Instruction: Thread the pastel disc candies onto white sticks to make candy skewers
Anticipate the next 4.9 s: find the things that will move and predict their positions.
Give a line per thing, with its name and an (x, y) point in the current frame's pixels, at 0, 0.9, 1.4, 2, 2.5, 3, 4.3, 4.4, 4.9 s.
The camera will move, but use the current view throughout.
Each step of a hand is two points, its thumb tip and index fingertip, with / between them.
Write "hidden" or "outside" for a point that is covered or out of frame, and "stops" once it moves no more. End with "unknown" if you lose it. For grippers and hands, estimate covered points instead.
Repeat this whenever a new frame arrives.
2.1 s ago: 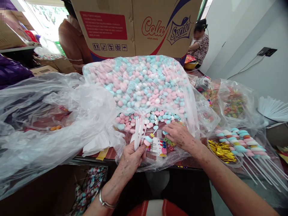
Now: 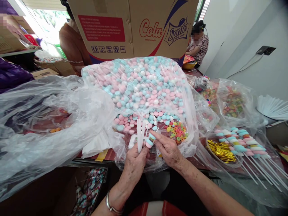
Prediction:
bundle of white sticks: (140, 136) (136, 136) (138, 136) (144, 137) (144, 137) (141, 137) (132, 137) stops
candy skewer on white stick: (150, 141) (147, 137) (149, 137) (153, 138) (152, 138) (149, 140) (144, 136) stops
blue disc candy: (152, 136) (149, 132) (151, 132) (156, 134) (155, 134) (151, 136) (146, 131) stops
yellow ring candy: hidden hidden hidden (162, 126) (158, 129) hidden (146, 126) stops
left hand: (150, 144)/(147, 153) (147, 141)/(145, 154) (148, 142)/(146, 153) (150, 144)/(148, 155) (150, 144)/(150, 153) (148, 144)/(147, 154) (144, 142)/(143, 149) stops
right hand: (155, 142)/(147, 132) (166, 127)/(163, 129) (166, 131)/(162, 132) (162, 126)/(163, 125) (159, 130)/(156, 127) (156, 138)/(148, 130) (167, 124)/(164, 124) (167, 125)/(164, 127) (165, 130)/(162, 131)

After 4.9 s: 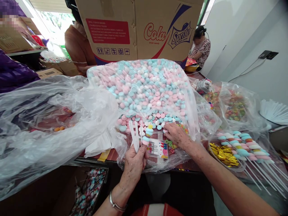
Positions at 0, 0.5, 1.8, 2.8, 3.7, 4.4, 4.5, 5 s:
bundle of white sticks: (135, 137) (136, 137) (145, 138) (144, 139) (150, 136) (141, 129) (141, 127) (140, 137)
candy skewer on white stick: (147, 137) (148, 137) (155, 139) (153, 139) (167, 131) (253, 135) (246, 136) (246, 136)
blue disc candy: (149, 132) (150, 132) (157, 136) (154, 137) (168, 131) hidden hidden hidden
yellow ring candy: (150, 127) (151, 127) (160, 132) hidden (170, 128) hidden hidden hidden
blue and pink disc candy: hidden hidden (163, 126) (155, 131) (172, 124) hidden hidden hidden
left hand: (147, 142)/(145, 151) (148, 142)/(146, 151) (153, 145)/(151, 154) (151, 145)/(149, 157) (163, 144)/(159, 153) (157, 135)/(153, 138) (154, 135)/(152, 137) (151, 136)/(151, 138)
right hand: (167, 131)/(165, 132) (167, 130)/(165, 132) (164, 126)/(162, 124) (158, 135)/(151, 129) (166, 137)/(168, 120) (262, 135)/(256, 133) (258, 133)/(254, 136) (156, 160)/(158, 140)

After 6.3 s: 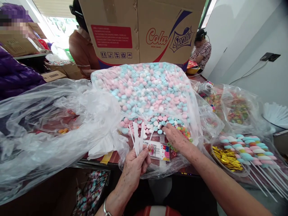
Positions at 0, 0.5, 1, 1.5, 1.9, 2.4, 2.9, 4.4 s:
bundle of white sticks: (137, 142) (140, 141) (148, 142) (150, 141) (150, 142) (148, 142) stops
candy skewer on white stick: (150, 140) (152, 138) (158, 139) (159, 140) (158, 141) (154, 143) (155, 140) (154, 140)
blue and white disc candy: hidden hidden (163, 127) (165, 129) (163, 132) (158, 137) (152, 146) (152, 145)
left hand: (149, 147)/(149, 151) (150, 148)/(150, 151) (154, 149)/(153, 159) (155, 149)/(154, 159) (156, 149)/(155, 158) (155, 150)/(154, 156) (153, 149)/(152, 153) (152, 149)/(151, 158)
right hand: (168, 132)/(163, 133) (162, 132)/(158, 132) (162, 128)/(162, 127) (166, 128)/(165, 127) (164, 133)/(161, 128) (161, 143)/(154, 134) (176, 131)/(174, 132) (170, 131)/(168, 133)

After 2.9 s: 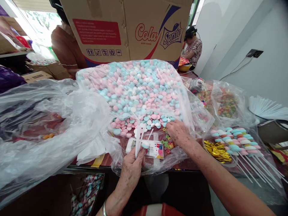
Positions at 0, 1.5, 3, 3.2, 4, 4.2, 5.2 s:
yellow ring candy: hidden hidden (155, 135) (155, 136) (152, 137) (150, 136) (149, 134)
left hand: (146, 149)/(146, 153) (146, 149)/(144, 158) (148, 149)/(147, 160) (147, 149)/(147, 160) (146, 150)/(144, 162) (145, 150)/(144, 161) (144, 148)/(143, 159)
right hand: (169, 129)/(168, 130) (163, 129)/(162, 131) (157, 135)/(155, 132) (158, 133)/(156, 131) (169, 129)/(169, 133) (147, 114)/(141, 107) (155, 128)/(154, 130)

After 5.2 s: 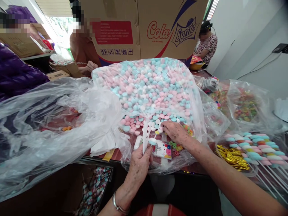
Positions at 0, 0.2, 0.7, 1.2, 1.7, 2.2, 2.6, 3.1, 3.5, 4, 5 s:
yellow ring candy: (157, 133) (157, 133) (157, 133) (159, 134) (161, 135) (155, 138) (154, 138) (155, 138) (157, 139) (157, 139) (154, 141)
yellow ring candy: hidden hidden hidden hidden (163, 130) (156, 137) (155, 136) (156, 136) (158, 137) (158, 137) (154, 139)
pink and white disc candy: hidden hidden hidden hidden hidden hidden hidden hidden (166, 124) (164, 127) (155, 137)
right hand: (163, 128)/(162, 129) (164, 129)/(163, 130) (168, 125)/(164, 126) (167, 131)/(165, 132) (164, 131)/(163, 130) (167, 128)/(163, 127) (164, 128)/(162, 128) (161, 134)/(158, 135) (166, 125)/(167, 122) (165, 126)/(163, 124) (158, 140)/(150, 135)

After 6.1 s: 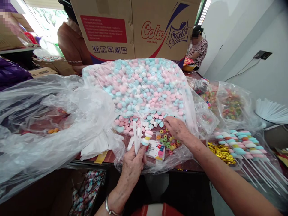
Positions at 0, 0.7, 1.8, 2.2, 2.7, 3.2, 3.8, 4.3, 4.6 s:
bundle of white sticks: (137, 138) (137, 139) (142, 139) (144, 141) (145, 141) (140, 140) stops
candy skewer on white stick: (147, 139) (147, 139) (151, 141) (152, 141) (154, 143) (149, 141) stops
blue and white disc candy: (145, 142) (145, 143) (149, 144) (150, 145) (151, 147) (147, 144) stops
yellow ring candy: (147, 139) (147, 140) (151, 141) (152, 142) (154, 144) (149, 141) stops
yellow ring candy: (148, 138) (148, 138) (152, 139) (153, 141) (155, 143) (150, 140) stops
pink and white disc candy: (148, 134) (149, 134) (154, 136) (155, 137) (157, 140) (151, 136) stops
orange ring candy: hidden hidden (163, 126) (159, 128) (160, 134) (153, 132) (151, 131) stops
left hand: (147, 145)/(144, 158) (146, 145)/(144, 159) (148, 147)/(146, 158) (149, 148)/(148, 158) (150, 149)/(148, 160) (147, 147)/(145, 159) stops
right hand: (166, 125)/(163, 125) (166, 132)/(165, 132) (163, 128)/(161, 127) (160, 130)/(157, 127) (161, 136)/(158, 134) (162, 125)/(158, 121) (162, 126)/(160, 127) (157, 131)/(155, 132) (157, 132)/(154, 134)

